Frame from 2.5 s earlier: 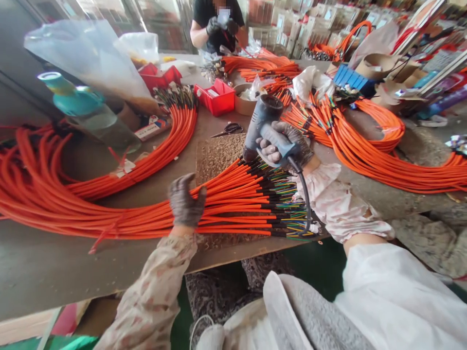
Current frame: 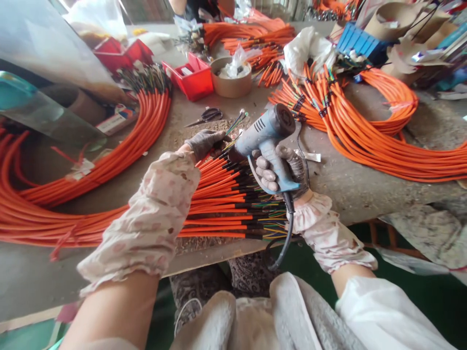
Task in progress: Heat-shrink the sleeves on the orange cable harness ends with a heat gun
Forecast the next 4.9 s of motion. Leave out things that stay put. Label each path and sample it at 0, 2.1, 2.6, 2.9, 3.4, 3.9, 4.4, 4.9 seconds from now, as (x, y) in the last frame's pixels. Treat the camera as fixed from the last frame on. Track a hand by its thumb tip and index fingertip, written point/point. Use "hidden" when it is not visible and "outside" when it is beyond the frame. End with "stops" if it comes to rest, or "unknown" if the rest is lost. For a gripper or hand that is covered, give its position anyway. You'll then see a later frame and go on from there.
blue-grey heat gun: (267, 139) (283, 147) (267, 160) (241, 125) (239, 119) (250, 118) (238, 114) (252, 120)
tied bundle of orange cables with black sleeves: (117, 224) (147, 226) (143, 227) (142, 227) (118, 212) (91, 217) (83, 220) (86, 220)
left hand: (228, 133)/(229, 143) (204, 110)/(207, 96) (229, 100)/(225, 105) unknown
right hand: (275, 147)/(257, 151) (319, 166)/(292, 156) (279, 210)/(248, 190) (258, 146)/(240, 150) (253, 129)/(238, 141) (264, 129)/(244, 140) (249, 121)/(232, 132) (263, 128)/(246, 139)

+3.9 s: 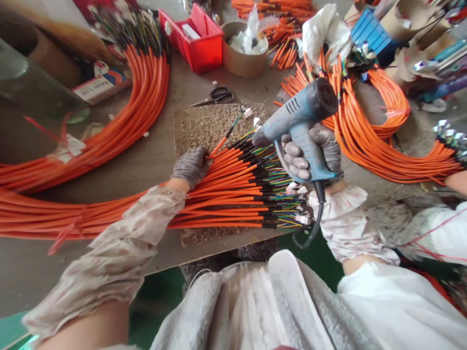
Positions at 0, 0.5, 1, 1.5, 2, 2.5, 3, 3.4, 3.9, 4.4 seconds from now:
blue-grey heat gun: (298, 120) (280, 111) (298, 121) (302, 137) (321, 147) (305, 132) (299, 129) (309, 132) (301, 136) (332, 165)
tied bundle of orange cables with black sleeves: (128, 212) (118, 215) (124, 215) (118, 219) (148, 214) (153, 211) (141, 214) (136, 217) (133, 227) (150, 231)
left hand: (211, 160)/(209, 157) (216, 160)/(205, 160) (214, 158)/(213, 156) (224, 151)/(221, 148) (241, 135)/(241, 136) (239, 125)/(242, 141) (221, 127)/(221, 127) (216, 168)/(215, 164) (219, 167)/(217, 165) (227, 171)/(223, 165)
right hand: (310, 133)/(286, 140) (288, 119)/(270, 128) (307, 131)/(287, 139) (306, 140)/(284, 146) (328, 166)/(305, 165) (310, 149)/(291, 148) (307, 141)/(288, 146) (315, 145)/(296, 150) (311, 150)/(292, 151) (343, 181)/(318, 179)

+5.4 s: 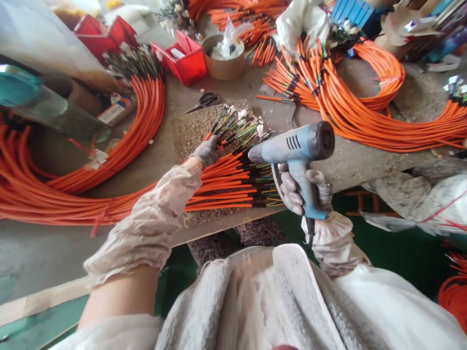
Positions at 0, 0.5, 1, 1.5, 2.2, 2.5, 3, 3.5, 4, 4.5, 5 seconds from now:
blue-grey heat gun: (295, 153) (296, 157) (272, 124) (293, 135) (279, 136) (271, 128) (278, 134) (295, 153) (268, 145) (301, 156) (308, 156)
tied bundle of orange cables with black sleeves: (131, 204) (142, 200) (144, 199) (154, 200) (148, 198) (148, 200) (154, 200) (163, 200) (161, 198) (169, 199) (171, 198)
left hand: (225, 151)/(223, 145) (231, 141)/(234, 137) (195, 156)/(196, 147) (227, 163)/(225, 160) (225, 154)/(221, 146) (217, 152)/(212, 146) (194, 188)/(192, 198) (213, 181)/(211, 180) (216, 180)/(215, 178) (240, 181)/(234, 172) (238, 180)/(232, 174)
right hand: (308, 170)/(284, 167) (307, 178)/(284, 173) (281, 139)/(262, 142) (309, 147)/(287, 151) (292, 151)/(272, 152) (279, 143)/(265, 143) (289, 144)/(271, 151) (307, 166)/(287, 170) (275, 155)/(262, 164) (306, 165)/(290, 172) (314, 172)/(295, 172)

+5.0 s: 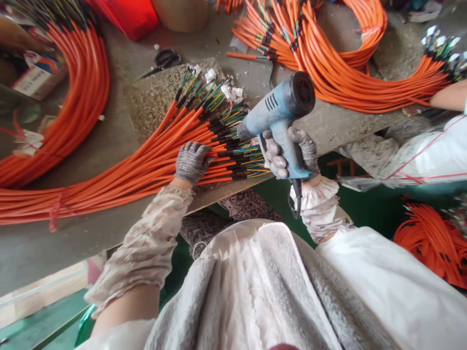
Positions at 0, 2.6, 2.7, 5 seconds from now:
blue-grey heat gun: (279, 113) (276, 217) (271, 218) (264, 215)
tied bundle of orange cables with black sleeves: (135, 179) (150, 176) (150, 176) (194, 180)
left hand: (214, 155)/(208, 150) (258, 208)/(260, 207) (237, 195)/(235, 193) (263, 176)/(253, 168)

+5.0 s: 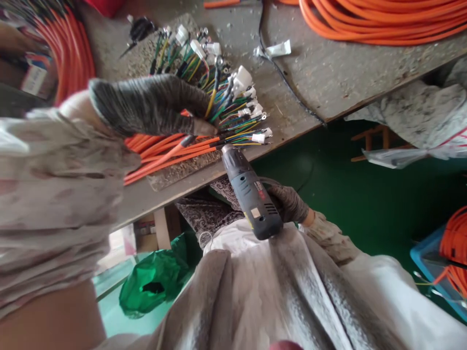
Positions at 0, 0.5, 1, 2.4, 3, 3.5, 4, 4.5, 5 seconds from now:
blue-grey heat gun: (252, 196) (229, 199) hidden hidden (217, 157) (209, 163) (304, 69) outside outside
tied bundle of orange cables with black sleeves: (146, 154) (151, 137) (155, 123) (114, 157) (108, 163) (108, 163) (108, 163) (120, 158) (101, 151)
right hand: (263, 214)/(258, 193) (248, 216)/(241, 197) unknown

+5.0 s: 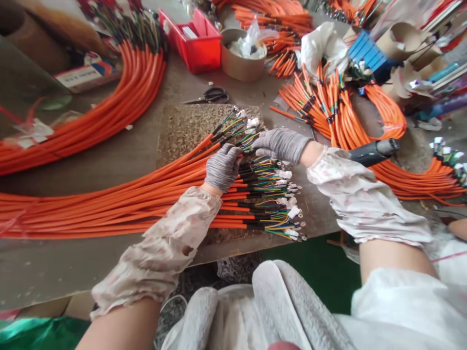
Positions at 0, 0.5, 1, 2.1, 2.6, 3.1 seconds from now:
tied bundle of orange cables with black sleeves: (135, 202) (129, 205) (124, 205) (132, 206) (132, 205) (111, 210)
left hand: (238, 156)/(241, 152) (239, 157)/(240, 155) (204, 137)/(204, 136) (227, 151)/(221, 150) (227, 146)/(220, 147) (233, 160)/(236, 154)
right hand: (255, 152)/(254, 149) (255, 154)/(255, 154) (220, 123)/(217, 118) (238, 147)/(239, 143) (236, 136)/(238, 139) (251, 166)/(251, 159)

